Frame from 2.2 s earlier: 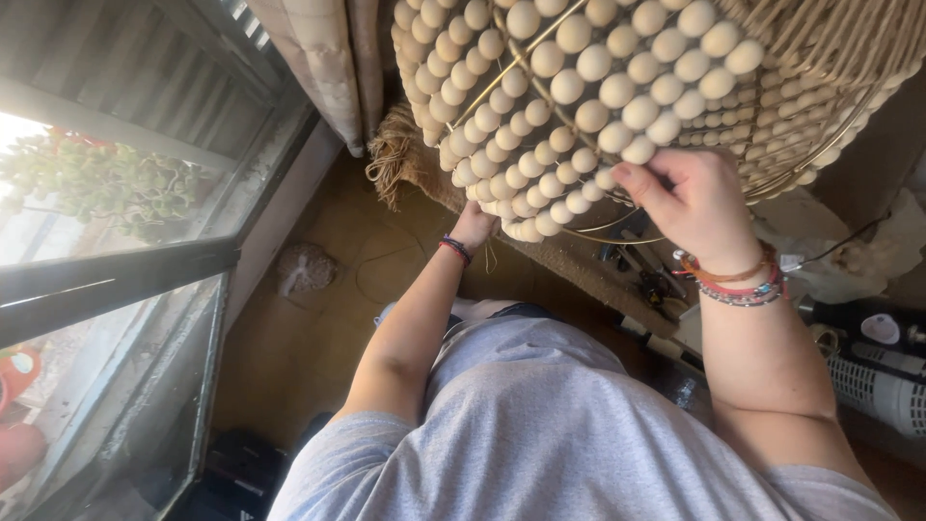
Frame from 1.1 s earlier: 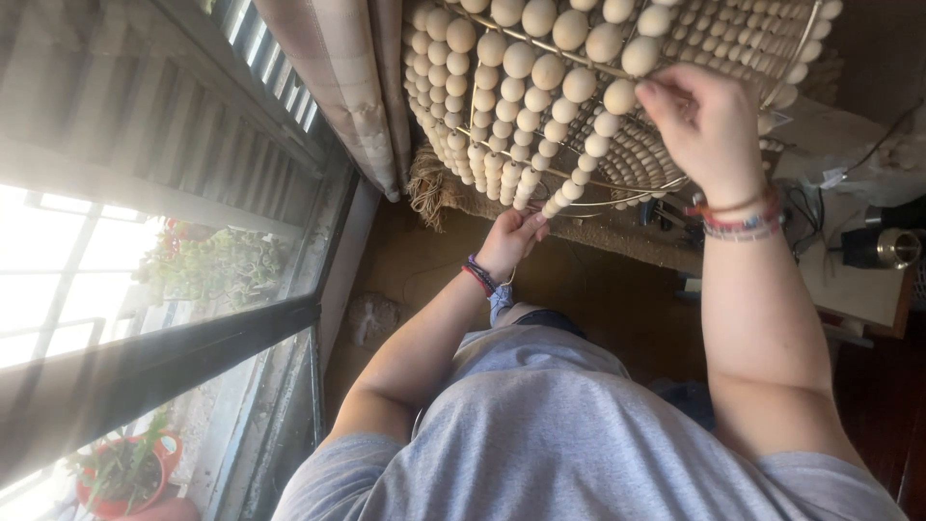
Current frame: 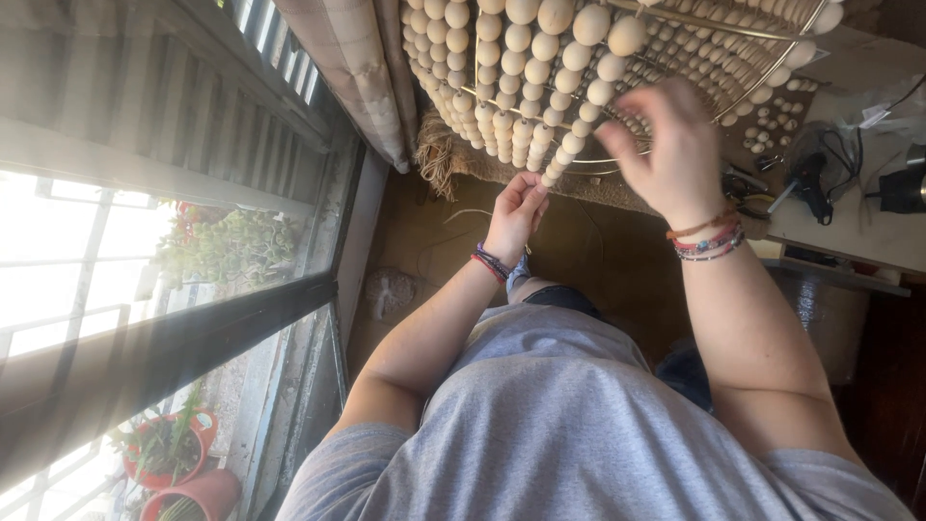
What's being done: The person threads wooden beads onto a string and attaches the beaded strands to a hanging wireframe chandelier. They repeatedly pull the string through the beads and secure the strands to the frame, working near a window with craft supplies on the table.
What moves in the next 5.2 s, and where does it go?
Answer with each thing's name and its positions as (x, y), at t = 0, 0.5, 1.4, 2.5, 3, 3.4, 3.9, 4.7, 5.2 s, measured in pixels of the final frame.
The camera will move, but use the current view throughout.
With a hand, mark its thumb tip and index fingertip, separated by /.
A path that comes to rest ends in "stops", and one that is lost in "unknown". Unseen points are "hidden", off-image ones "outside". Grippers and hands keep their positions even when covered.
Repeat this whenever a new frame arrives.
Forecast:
wooden bead chandelier: (608, 69) (597, 82) (640, 19) (643, 16) (627, 30) (626, 51) stops
jute string: (470, 213) (473, 222) hidden (567, 93) (579, 154) (590, 158) (645, 166) (578, 245) (587, 189)
left hand: (544, 184)/(546, 186) (545, 171)/(549, 171) (539, 137)/(530, 125) (570, 115)/(568, 117) (583, 184)/(579, 189) (586, 195)/(599, 183) (559, 187)/(549, 176) (575, 175)/(590, 183) (593, 214)/(572, 186)
right hand: (602, 123)/(622, 108) (568, 132)/(589, 139) (559, 103)/(544, 85) (593, 107)/(599, 77) (574, 120)/(583, 115) (608, 120)/(604, 137) (667, 209)/(643, 228) (603, 278)/(610, 293) (604, 240)/(586, 222)

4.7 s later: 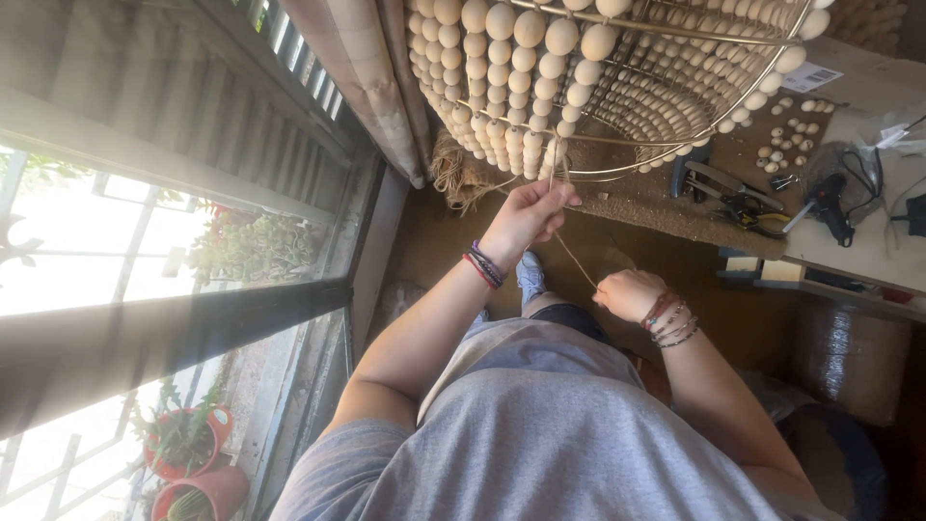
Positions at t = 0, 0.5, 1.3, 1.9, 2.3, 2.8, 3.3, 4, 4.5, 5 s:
wooden bead chandelier: (608, 72) (608, 72) (608, 72) (608, 72) (608, 72) (608, 72) (606, 81) (616, 47) (622, 16) outside
jute string: (573, 258) (581, 204) (559, 206) (605, 191) (560, 257) (548, 188) (562, 171) (497, 235) (595, 168) (529, 165)
left hand: (565, 189)/(581, 197) (584, 227)/(565, 200) (566, 192)/(585, 198) (582, 236)/(555, 191) (559, 181)/(577, 194) (575, 207)/(576, 183) (557, 233)/(562, 190) (585, 194)/(579, 149) (604, 216)/(580, 186) outside
right hand: (600, 293)/(607, 309) (597, 254)/(581, 236) (573, 263)/(577, 285) (591, 253)/(573, 212) (586, 275)/(590, 277) (580, 262)/(575, 252) (570, 143)/(569, 139) (558, 116)/(558, 122) (568, 58)/(564, 39) outside

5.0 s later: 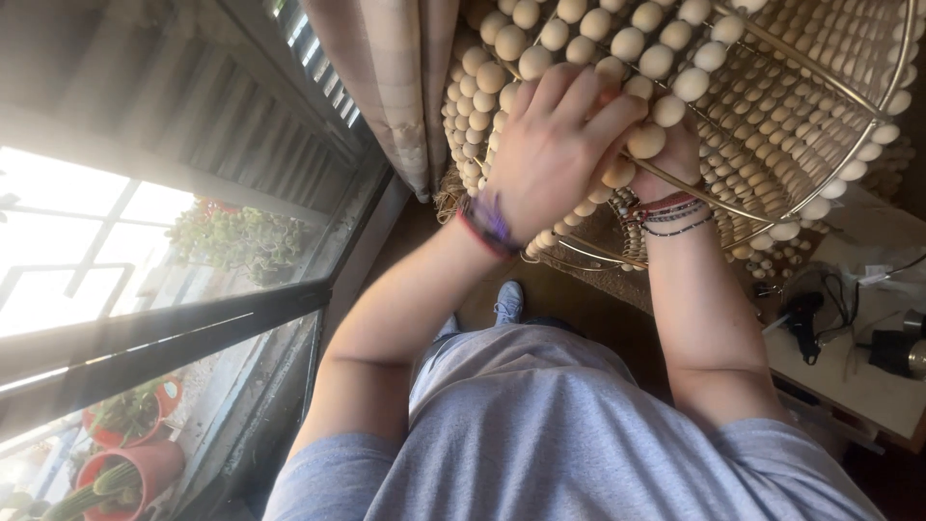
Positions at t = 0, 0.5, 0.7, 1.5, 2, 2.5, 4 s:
wooden bead chandelier: (680, 116) (683, 122) (688, 123) (662, 147) (645, 176) stops
jute string: (528, 258) (547, 253) (666, 122) (660, 223) (624, 284) (601, 304) (593, 281)
left hand: (630, 143)/(630, 121) (668, 114)/(652, 100) (666, 152)/(658, 143) (651, 260)/(646, 255) (591, 342)/(594, 339) (598, 323)/(610, 316) (589, 313)/(590, 312)
right hand: (669, 96)/(645, 80) (696, 107)/(670, 122) (681, 115)/(653, 120) (645, 194)/(649, 218) (650, 215)/(662, 214) (591, 376)/(586, 404) (592, 348)/(587, 359)

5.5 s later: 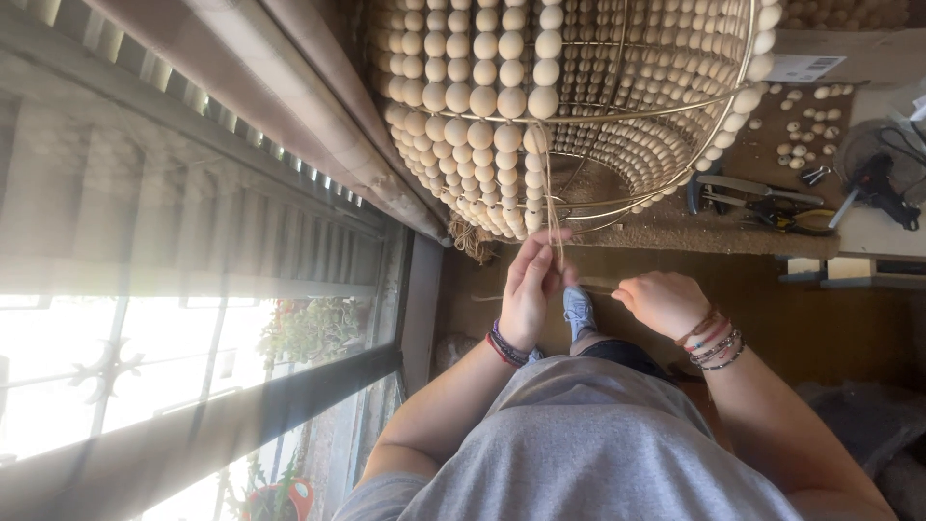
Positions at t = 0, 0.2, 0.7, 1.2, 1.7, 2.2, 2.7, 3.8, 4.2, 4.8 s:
wooden bead chandelier: (572, 101) (572, 101) (572, 101) (572, 101) (572, 101) (575, 123) (584, 122) (558, 79) (555, 82) (564, 36)
jute string: (556, 232) (560, 214) (559, 187) (566, 172) (561, 174) (576, 258) (571, 271) (525, 125) (525, 120) (522, 141)
left hand: (549, 256)/(570, 225) (574, 256)/(539, 203) (565, 258)/(547, 206) (557, 254)/(557, 205) (564, 263)/(562, 208) (607, 247)/(567, 219) (532, 200)/(538, 182) (534, 146)/(535, 150) (533, 144)/(535, 148) (530, 159)/(529, 162)
right hand: (615, 286)/(619, 290) (616, 239)/(603, 224) (632, 247)/(631, 239) (580, 205)/(591, 207) (619, 112)/(624, 125) (539, 216)/(495, 201) (564, 85)/(547, 71) (652, 2)/outside outside outside

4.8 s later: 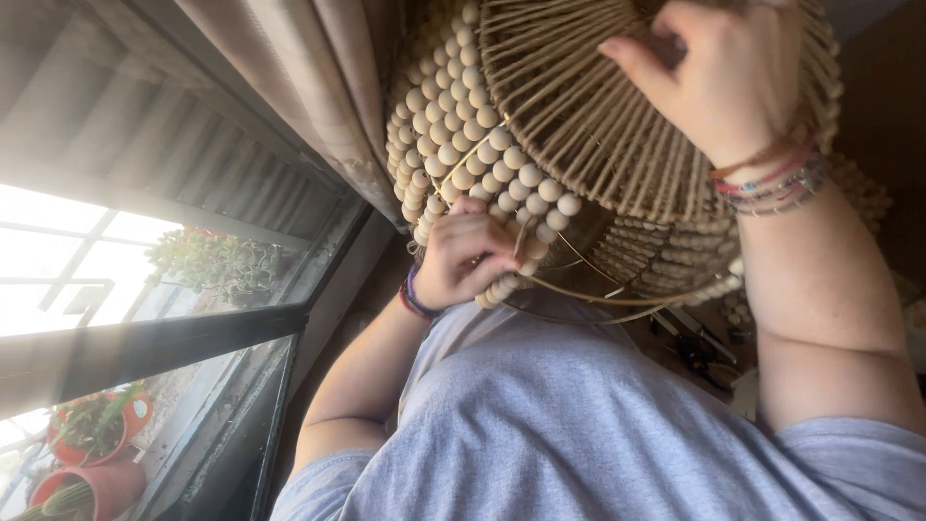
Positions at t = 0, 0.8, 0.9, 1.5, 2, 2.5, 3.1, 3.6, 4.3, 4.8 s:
wooden bead chandelier: (608, 145) (575, 200) (578, 205) (557, 246) stops
jute string: (519, 240) (514, 257) (521, 280) (489, 351) (502, 328) (496, 324) (501, 333) (505, 329) (495, 322) (531, 324)
left hand: (518, 265)/(516, 260) (512, 278)/(514, 275) (523, 314)/(521, 307) (491, 396)/(494, 402) (498, 353)/(508, 368) (479, 352)/(503, 365) (502, 366)/(489, 363) (491, 372)/(481, 349) (492, 349)/(492, 377) (494, 362)/(480, 374)
right hand: (595, 34)/(656, 50) (514, 279)/(533, 294) (516, 278)/(544, 301) (512, 389)/(489, 352) (493, 399)/(499, 383) (486, 403)/(497, 416) (507, 403)/(505, 373) (498, 411)/(509, 347) (494, 346)/(509, 320) (514, 385)/(507, 366)

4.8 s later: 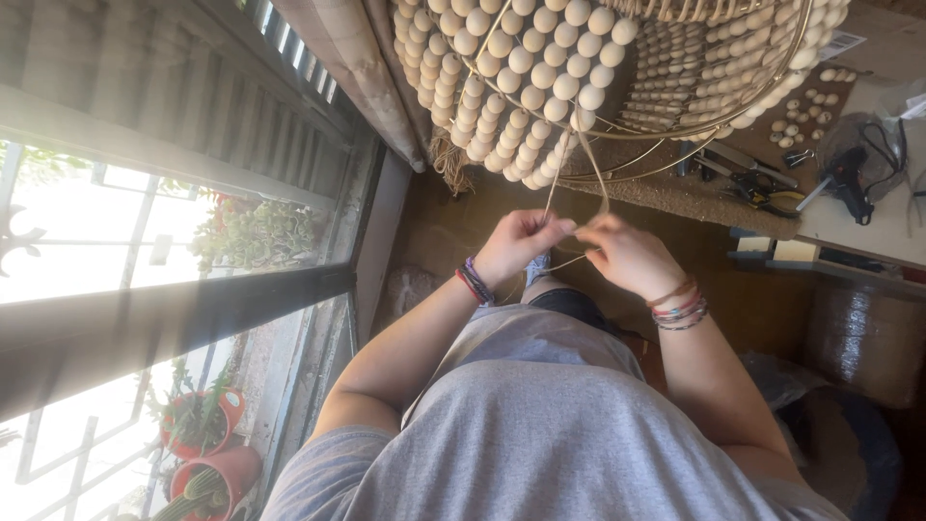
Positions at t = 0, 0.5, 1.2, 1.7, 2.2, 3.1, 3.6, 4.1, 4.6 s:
wooden bead chandelier: (611, 75) (614, 79) (620, 61) (620, 61) (630, 28) outside outside outside (616, 42)
jute string: (596, 181) (572, 162) (577, 151) (590, 223) (577, 162) (617, 71) (628, 73) (640, 74) (654, 76)
left hand: (570, 226)/(557, 245) (560, 244)/(565, 185) (577, 226)/(576, 192) (574, 215)/(574, 153) (581, 200)/(565, 142) (624, 125)/(605, 116) outside outside (725, 28)/(705, 40)
right hand: (592, 251)/(578, 238) (583, 131)/(591, 135) (565, 171)/(580, 170) (635, 165)/(623, 148) (565, 134)/(566, 129) (571, 39)/(571, 30) (569, 33)/(567, 25) (588, 53)/(583, 43) (629, 149)/(621, 158)

